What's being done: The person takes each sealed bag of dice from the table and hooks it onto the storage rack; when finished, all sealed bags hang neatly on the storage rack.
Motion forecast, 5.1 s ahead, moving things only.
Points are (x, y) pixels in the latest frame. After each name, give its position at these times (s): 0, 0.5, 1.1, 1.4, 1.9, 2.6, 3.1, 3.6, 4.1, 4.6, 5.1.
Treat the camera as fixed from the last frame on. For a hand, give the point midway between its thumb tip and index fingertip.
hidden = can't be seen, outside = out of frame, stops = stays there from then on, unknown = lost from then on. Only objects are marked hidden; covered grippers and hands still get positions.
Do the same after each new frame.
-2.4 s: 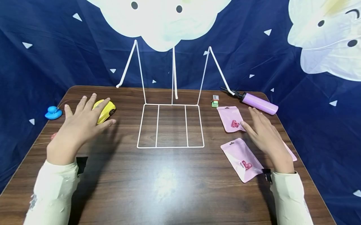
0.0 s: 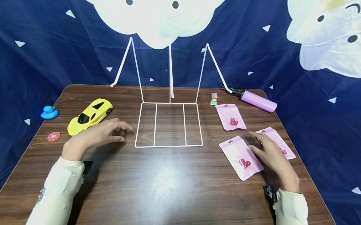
left hand: (123, 136) (129, 142) (131, 144) (131, 145) (132, 145) (130, 147) stops
right hand: (246, 140) (248, 145) (248, 147) (248, 148) (248, 149) (246, 150) (245, 152) (247, 152) (247, 152) (247, 153) (246, 150)

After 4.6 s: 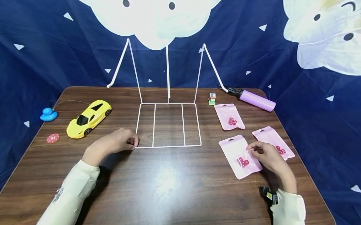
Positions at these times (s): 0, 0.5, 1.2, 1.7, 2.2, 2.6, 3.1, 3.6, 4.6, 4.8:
pink sealed bag of red dice: (240, 157) (240, 154) (240, 146) (243, 139) (247, 135) (250, 133) (256, 131) (257, 128) stops
right hand: (246, 152) (245, 149) (247, 143) (252, 138) (257, 136) (261, 133) (269, 132) (271, 130) stops

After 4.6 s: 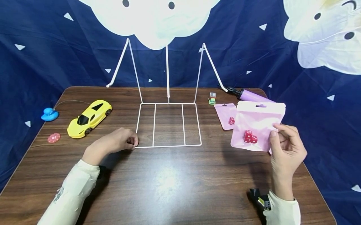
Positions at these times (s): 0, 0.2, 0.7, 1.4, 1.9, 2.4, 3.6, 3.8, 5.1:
pink sealed bag of red dice: (257, 126) (258, 126) (257, 125) (254, 125) (253, 127) (250, 126) (227, 123) (222, 124) (201, 120)
right hand: (272, 128) (271, 127) (270, 127) (267, 127) (265, 129) (263, 128) (241, 123) (237, 125) (216, 119)

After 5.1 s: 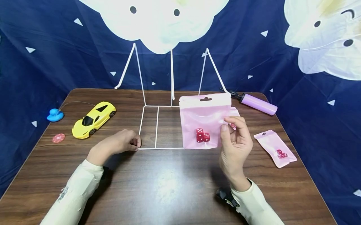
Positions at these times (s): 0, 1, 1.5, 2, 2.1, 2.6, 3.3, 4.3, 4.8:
pink sealed bag of red dice: (205, 122) (194, 121) (190, 120) (190, 120) (190, 120) (190, 121) (187, 121) (178, 119) (170, 118)
left hand: (132, 150) (132, 150) (131, 150) (126, 148) (123, 147) (112, 142) (100, 137) (96, 136) (96, 138)
right hand: (219, 121) (209, 120) (206, 120) (206, 120) (206, 120) (205, 120) (203, 121) (193, 118) (186, 116)

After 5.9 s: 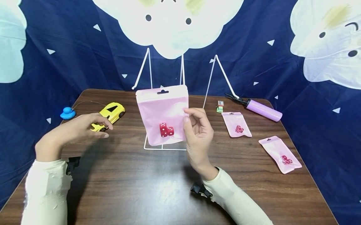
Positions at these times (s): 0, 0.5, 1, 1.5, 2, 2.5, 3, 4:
pink sealed bag of red dice: (164, 116) (154, 113) (149, 113) (141, 113) (137, 113) (137, 112) (138, 111) (142, 96)
right hand: (179, 113) (170, 112) (165, 111) (159, 111) (153, 110) (152, 110) (153, 109) (158, 109)

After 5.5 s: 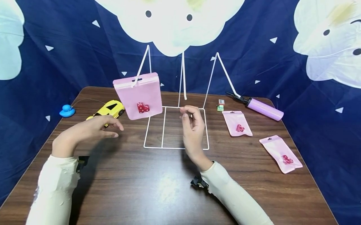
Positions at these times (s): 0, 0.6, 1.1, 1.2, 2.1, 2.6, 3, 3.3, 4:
left hand: (114, 135) (120, 137) (122, 137) (122, 137) (125, 140) (130, 142) (131, 144) (134, 145) (139, 147)
right hand: (178, 111) (186, 113) (192, 114) (194, 115) (213, 118) (220, 120) (224, 120) (227, 120) (235, 121)

